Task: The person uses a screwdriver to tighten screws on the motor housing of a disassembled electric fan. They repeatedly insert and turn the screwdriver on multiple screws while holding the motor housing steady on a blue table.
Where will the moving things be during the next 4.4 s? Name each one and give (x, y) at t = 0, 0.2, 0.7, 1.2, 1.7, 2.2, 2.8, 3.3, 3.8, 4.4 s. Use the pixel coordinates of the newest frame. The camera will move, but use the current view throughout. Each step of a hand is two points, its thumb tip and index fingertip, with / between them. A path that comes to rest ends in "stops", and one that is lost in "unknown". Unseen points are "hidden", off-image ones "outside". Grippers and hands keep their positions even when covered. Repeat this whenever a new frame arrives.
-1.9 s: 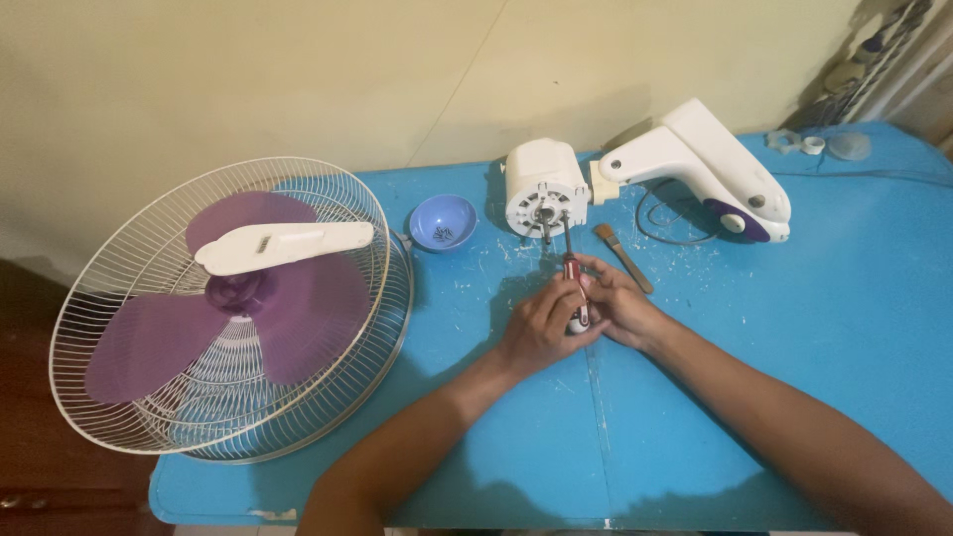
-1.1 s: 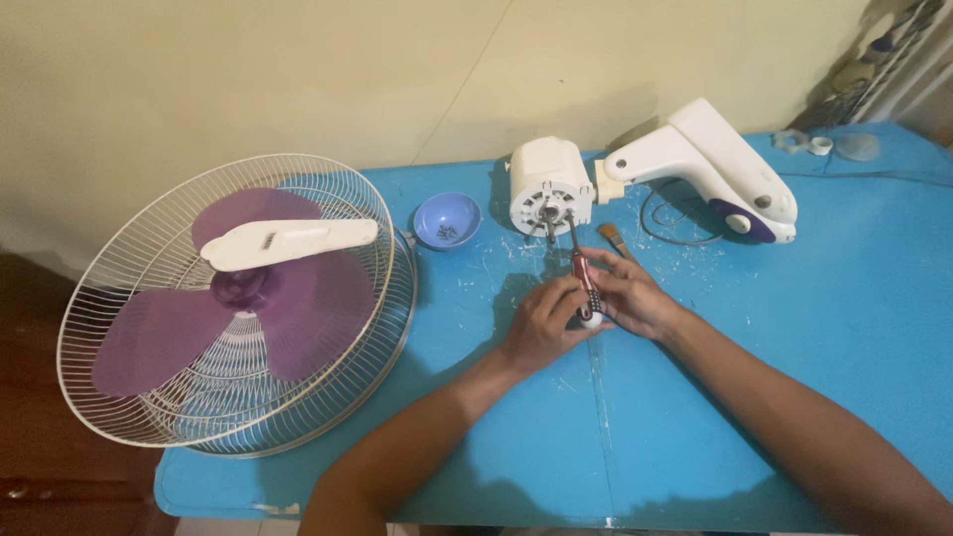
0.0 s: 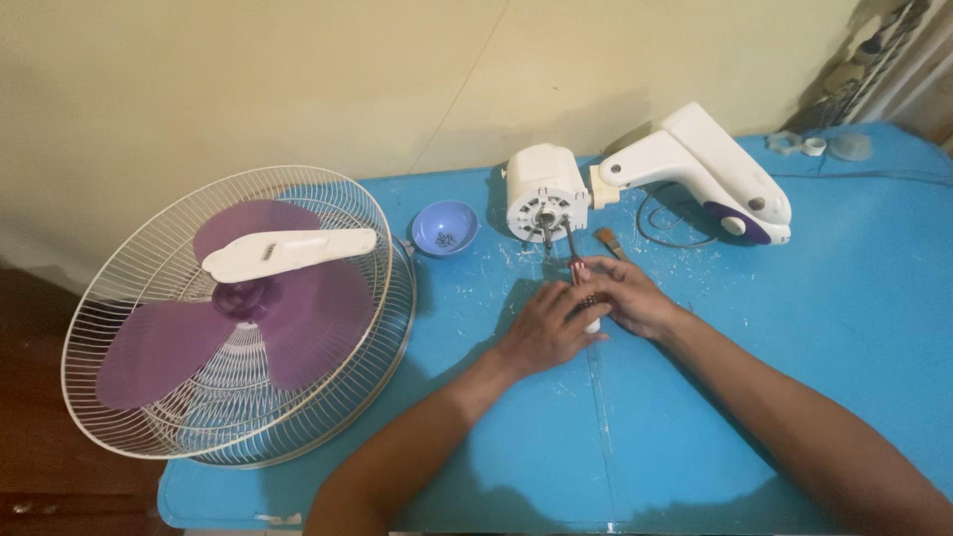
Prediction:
left hand: (603, 338)/(603, 306) (608, 335)/(594, 303) (602, 339)/(597, 316) (601, 327)/(606, 304) (611, 333)/(592, 304) (599, 325)/(605, 308) (607, 330)/(606, 304) (606, 337)/(593, 308) (608, 329)/(609, 305) (590, 320)/(602, 308)
right hand: (584, 275)/(572, 268) (585, 273)/(567, 268) (587, 267)/(571, 268) (595, 264)/(575, 264) (595, 272)/(575, 264) (589, 280)/(577, 256) (597, 274)/(577, 256) (589, 279)/(580, 251) (577, 296)/(564, 263) (584, 294)/(579, 263)

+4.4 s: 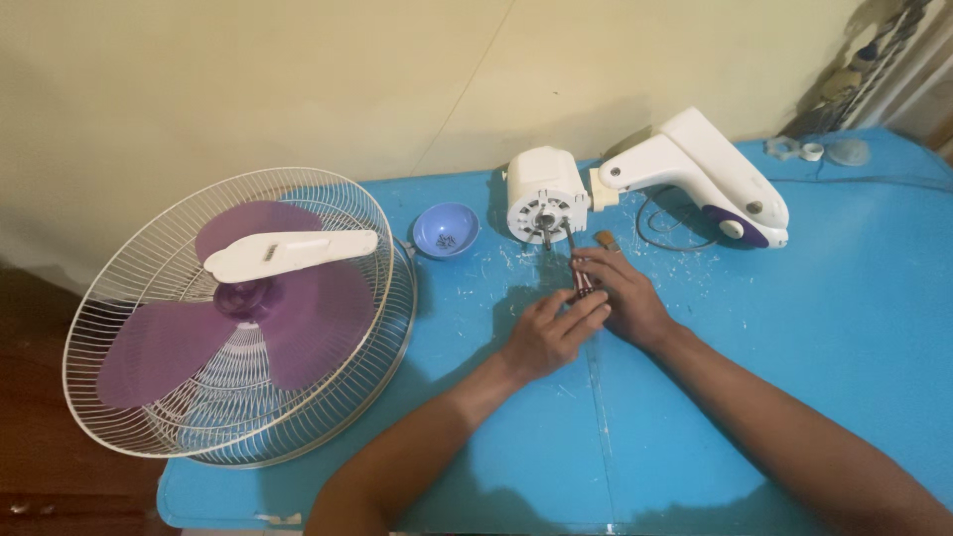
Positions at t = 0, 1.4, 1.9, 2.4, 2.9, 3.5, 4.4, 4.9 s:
flag-patterned screwdriver: (579, 277) (578, 279) (581, 279) (577, 279) (572, 268) (560, 254) stops
left hand: (590, 322)/(602, 310) (607, 332)/(592, 307) (596, 322)/(601, 314) (601, 331)/(591, 316) (589, 315)/(586, 295) (556, 295)/(573, 284) (572, 302)/(561, 270) (546, 291)/(560, 264)
right hand: (584, 296)/(579, 265) (577, 292)/(574, 272) (582, 298)/(573, 268) (578, 288)/(571, 268) (578, 292)/(570, 253) (578, 291)/(569, 254) (570, 306)/(566, 284) (561, 303)/(565, 283)

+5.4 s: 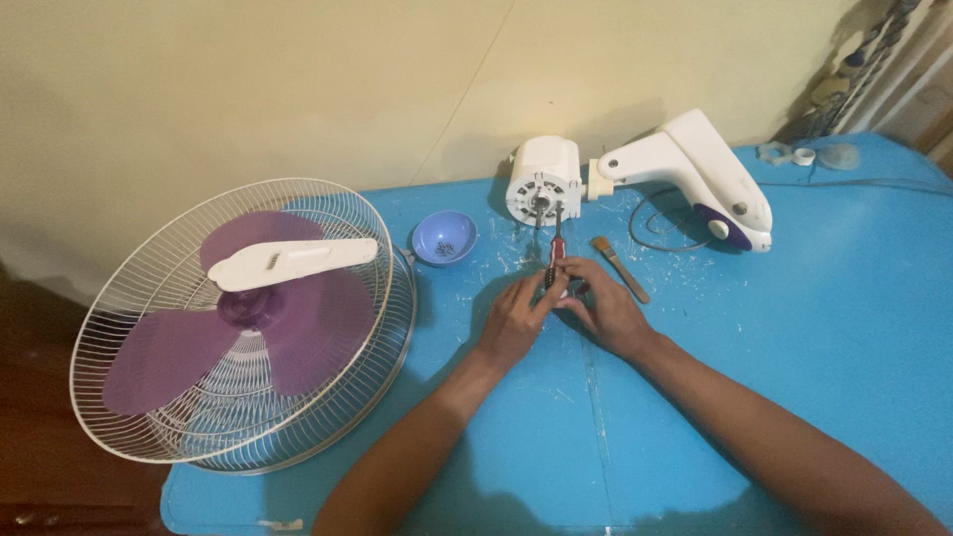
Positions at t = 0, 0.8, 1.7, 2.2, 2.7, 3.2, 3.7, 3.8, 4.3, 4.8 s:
flag-patterned screwdriver: (557, 253) (551, 255) (555, 267) (549, 283) stops
left hand: (547, 295)/(563, 272) (547, 300)/(543, 264) (548, 308)/(562, 284) (558, 307)/(559, 285) (535, 259)/(520, 260) (533, 222)/(536, 232) (497, 226)/(489, 226) (450, 226)/(449, 224) (429, 238)/(433, 237) (439, 226)/(445, 225)
right hand: (557, 307)/(565, 271) (553, 309)/(552, 261) (556, 317)/(560, 280) (571, 310)/(564, 283) (580, 302)/(564, 282) (585, 303)/(567, 284) (569, 301)/(561, 275) stops

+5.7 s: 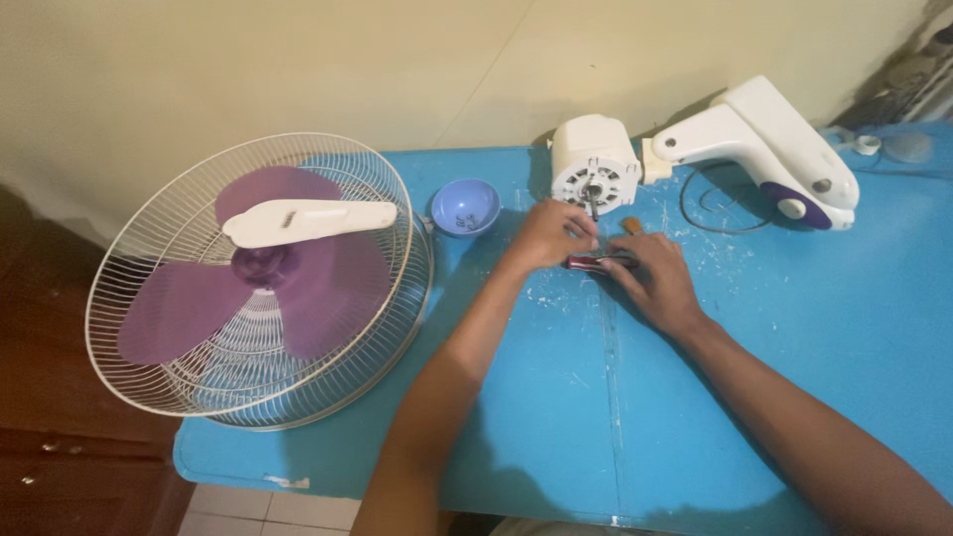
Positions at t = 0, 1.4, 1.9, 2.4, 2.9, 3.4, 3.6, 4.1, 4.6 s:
white fan motor housing with arm: (594, 165) (598, 146) (598, 147) (600, 131) (596, 138) (598, 136) (599, 135) (610, 134) (609, 131)
small metal screw: (600, 243) (627, 247) (625, 234) (606, 160) (602, 154) (597, 150) (595, 147) (605, 145) (608, 142)
left hand: (592, 245)/(591, 234) (606, 205)/(607, 172) (611, 201)/(611, 167) (598, 190)/(607, 159) (589, 197)/(599, 167) (573, 189)/(589, 156) (571, 182)/(552, 135) (601, 185)/(574, 101) (601, 190)/(576, 102)
right hand: (607, 270)/(613, 248) (616, 254)/(626, 244) (623, 242)/(628, 232) (611, 172)/(608, 174) (618, 153)/(608, 151) (622, 147)/(609, 149) (623, 145)/(610, 146) (628, 143)/(616, 143) (629, 142)/(620, 146)

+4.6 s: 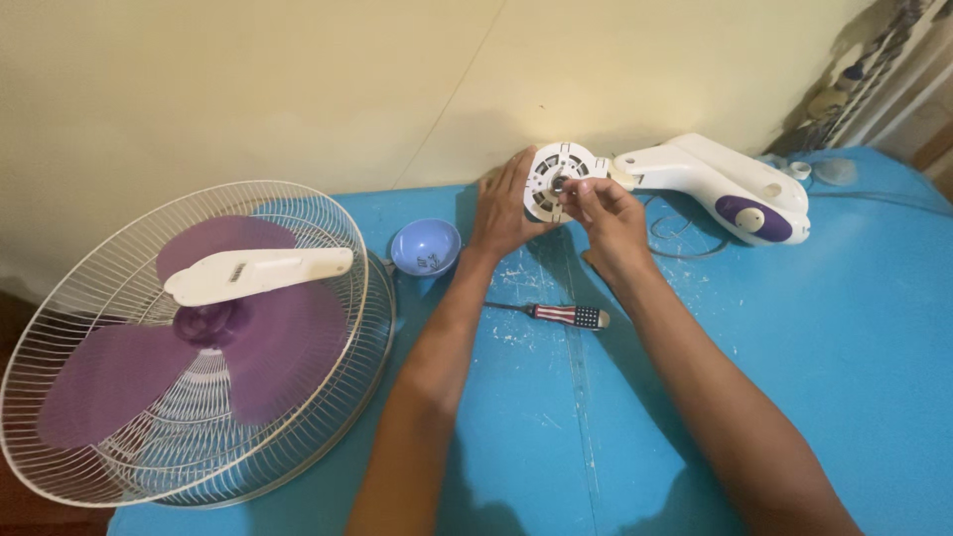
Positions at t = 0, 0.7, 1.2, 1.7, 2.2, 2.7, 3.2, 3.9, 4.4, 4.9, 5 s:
flag-patterned screwdriver: (546, 311) (546, 311) (546, 311) (546, 311) (546, 311) (546, 311) (552, 309) (596, 243) (586, 238) stops
white fan motor housing with arm: (561, 180) (565, 186) (561, 194) stops
small metal screw: (563, 185) (581, 182) (556, 204) (547, 210) hidden hidden hidden hidden hidden hidden hidden
left hand: (560, 229)/(530, 147) (559, 232)/(532, 153) (563, 242)/(530, 168) (562, 250)/(533, 180) (564, 250)/(533, 181) (567, 250)/(531, 182) (572, 255)/(533, 176) (568, 256)/(526, 180) stops
right hand: (583, 185)/(574, 188) (585, 183)/(580, 185) (556, 213)/(561, 197) (546, 223)/(550, 205) (549, 224)/(546, 220) (550, 228)/(544, 218) (562, 332)/(540, 298) (609, 260)/(619, 235) (585, 262)/(603, 238) stops

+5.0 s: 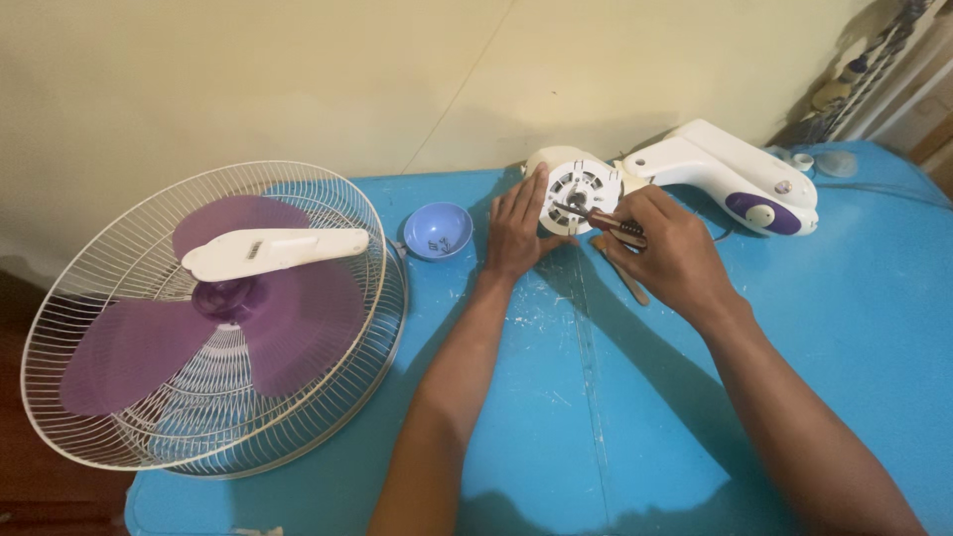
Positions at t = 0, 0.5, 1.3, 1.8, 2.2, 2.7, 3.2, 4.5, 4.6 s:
flag-patterned screwdriver: (602, 220) (603, 221) (595, 233) (591, 266) (577, 278) (564, 281) (572, 282) stops
left hand: (578, 247)/(541, 170) (577, 247)/(541, 171) (580, 245)/(542, 173) (567, 247)/(541, 183) (556, 247)/(547, 205) (596, 342)/(571, 298) (594, 345)/(594, 321) (594, 343)/(573, 315) (596, 343)/(566, 308)
right hand: (600, 244)/(617, 222) (604, 243)/(620, 221) (596, 240)/(620, 244) (589, 285)/(591, 276) (585, 273)/(570, 283) (575, 284)/(555, 282) (561, 281)/(563, 278) (562, 281)/(567, 279) (570, 277)/(565, 274)

